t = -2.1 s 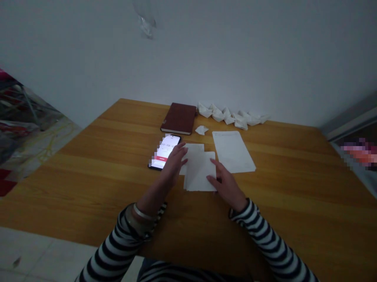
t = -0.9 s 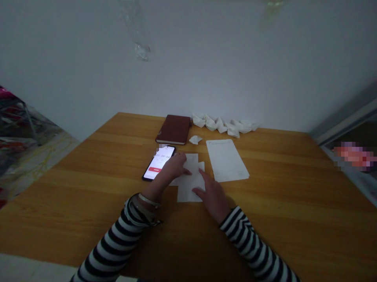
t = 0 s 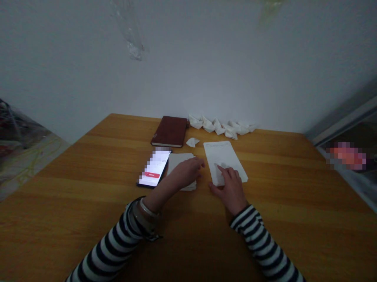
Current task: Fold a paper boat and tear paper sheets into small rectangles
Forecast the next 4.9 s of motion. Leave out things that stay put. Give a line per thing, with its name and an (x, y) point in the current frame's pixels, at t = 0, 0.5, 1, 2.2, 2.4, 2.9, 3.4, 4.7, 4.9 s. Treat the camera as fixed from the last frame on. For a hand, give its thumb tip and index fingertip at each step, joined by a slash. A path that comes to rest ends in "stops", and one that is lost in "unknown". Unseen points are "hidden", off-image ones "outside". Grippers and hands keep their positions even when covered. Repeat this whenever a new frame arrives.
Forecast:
lined white paper sheet: (224, 161) (225, 162) (222, 167) (204, 166) (206, 168) (210, 175) (212, 178) stops
left hand: (197, 173)/(202, 169) (204, 176)/(209, 169) (209, 172)/(217, 166) (195, 179)/(196, 176) (195, 173)/(179, 155) (197, 174)/(201, 172) (196, 177)/(202, 177) (194, 174)/(197, 188) (195, 176)/(198, 190)
right hand: (212, 183)/(218, 167) (218, 183)/(217, 174) (215, 185)/(212, 178) (217, 182)/(214, 179) (217, 182)/(214, 177) (220, 180)/(218, 180) (222, 182)/(224, 193) (223, 181)/(228, 174) (228, 174)/(226, 169)

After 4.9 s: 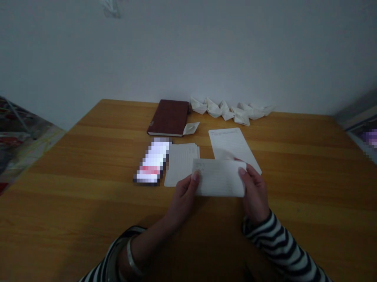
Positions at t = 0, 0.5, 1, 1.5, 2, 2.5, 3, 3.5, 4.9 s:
lined white paper sheet: (219, 178) (220, 179) (221, 181) (221, 181) (220, 183) (217, 191) (219, 195) (219, 198) (222, 166)
left hand: (199, 173)/(203, 188) (199, 174)/(205, 183) (198, 174)/(206, 181) (198, 172)/(205, 179) (199, 172)/(200, 190) (201, 178)/(204, 170) (199, 181)/(205, 178) (200, 186)/(203, 189) (207, 183)/(208, 166)
right hand: (239, 170)/(236, 162) (238, 173)/(233, 172) (243, 174)/(242, 164) (245, 170)/(241, 166) (241, 170)/(239, 169) (236, 174)/(235, 174) (235, 175)/(232, 174) (234, 177)/(231, 176) (215, 185)/(219, 169)

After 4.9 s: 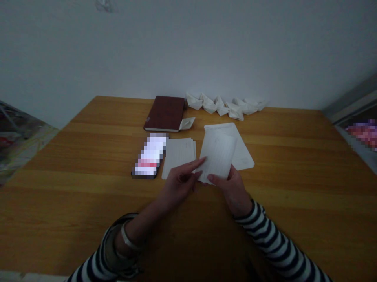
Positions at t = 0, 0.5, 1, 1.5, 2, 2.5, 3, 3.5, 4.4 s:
lined white paper sheet: (217, 158) (211, 154) (208, 151) (225, 178) (224, 187) (209, 195) stops
left hand: (202, 174)/(204, 158) (198, 170)/(197, 152) (197, 168)/(193, 150) (206, 186)/(214, 170) (204, 187)/(214, 170) (204, 178)/(210, 169) (204, 179)/(212, 171) (204, 178)/(212, 170) (202, 177)/(210, 173)
right hand: (210, 176)/(214, 161) (222, 170)/(228, 158) (217, 173)/(226, 162) (231, 165)/(239, 146) (233, 166)/(233, 159) (223, 171)/(219, 166) (220, 176)/(216, 174) stops

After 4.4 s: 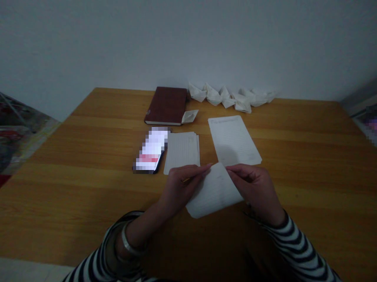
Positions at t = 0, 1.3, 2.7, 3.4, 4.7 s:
lined white paper sheet: (214, 192) (212, 192) (209, 194) (200, 179) (202, 177)
left hand: (206, 174)/(214, 169) (207, 174)/(214, 168) (205, 174)/(213, 166) (192, 160)/(194, 154) (194, 159)/(192, 154)
right hand: (225, 172)/(220, 170) (226, 173)/(222, 164) (222, 174)/(221, 159) (221, 174)/(221, 176) (223, 171)/(221, 180)

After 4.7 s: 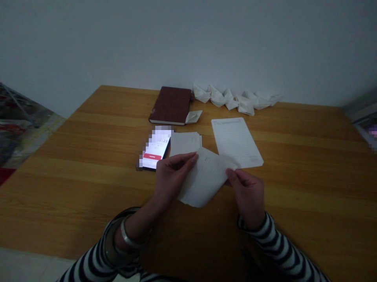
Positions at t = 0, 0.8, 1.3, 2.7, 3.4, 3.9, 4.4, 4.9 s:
lined white paper sheet: (206, 177) (220, 173) (215, 168) (221, 161) (214, 176) (231, 165) (223, 174) (220, 181)
left hand: (198, 159)/(196, 154) (204, 165)/(207, 158) (197, 160)/(200, 158) (194, 158)/(190, 146) (207, 183)/(216, 183) (166, 144)/(172, 145) (206, 177)/(210, 172) (203, 184)/(210, 182)
right hand: (226, 172)/(224, 180) (231, 170)/(225, 167) (224, 176)/(216, 186) (240, 164)/(236, 164) (227, 183)/(218, 180) (258, 169)/(252, 165) (240, 174)/(232, 167) (236, 180)/(231, 180)

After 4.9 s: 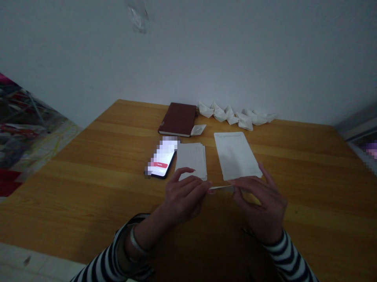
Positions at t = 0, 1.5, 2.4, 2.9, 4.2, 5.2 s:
lined white paper sheet: (222, 188) (220, 207) (215, 211) (204, 184) (170, 159) (218, 211)
left hand: (207, 190)/(213, 188) (215, 184)/(216, 187) (213, 188)/(217, 189) (191, 167)/(193, 171) (142, 152)/(147, 155) (213, 183)/(212, 185)
right hand: (236, 188)/(231, 187) (220, 187)/(217, 187) (219, 191)/(217, 190) (227, 184)/(225, 185) (235, 176)/(232, 176) (219, 188)/(216, 187)

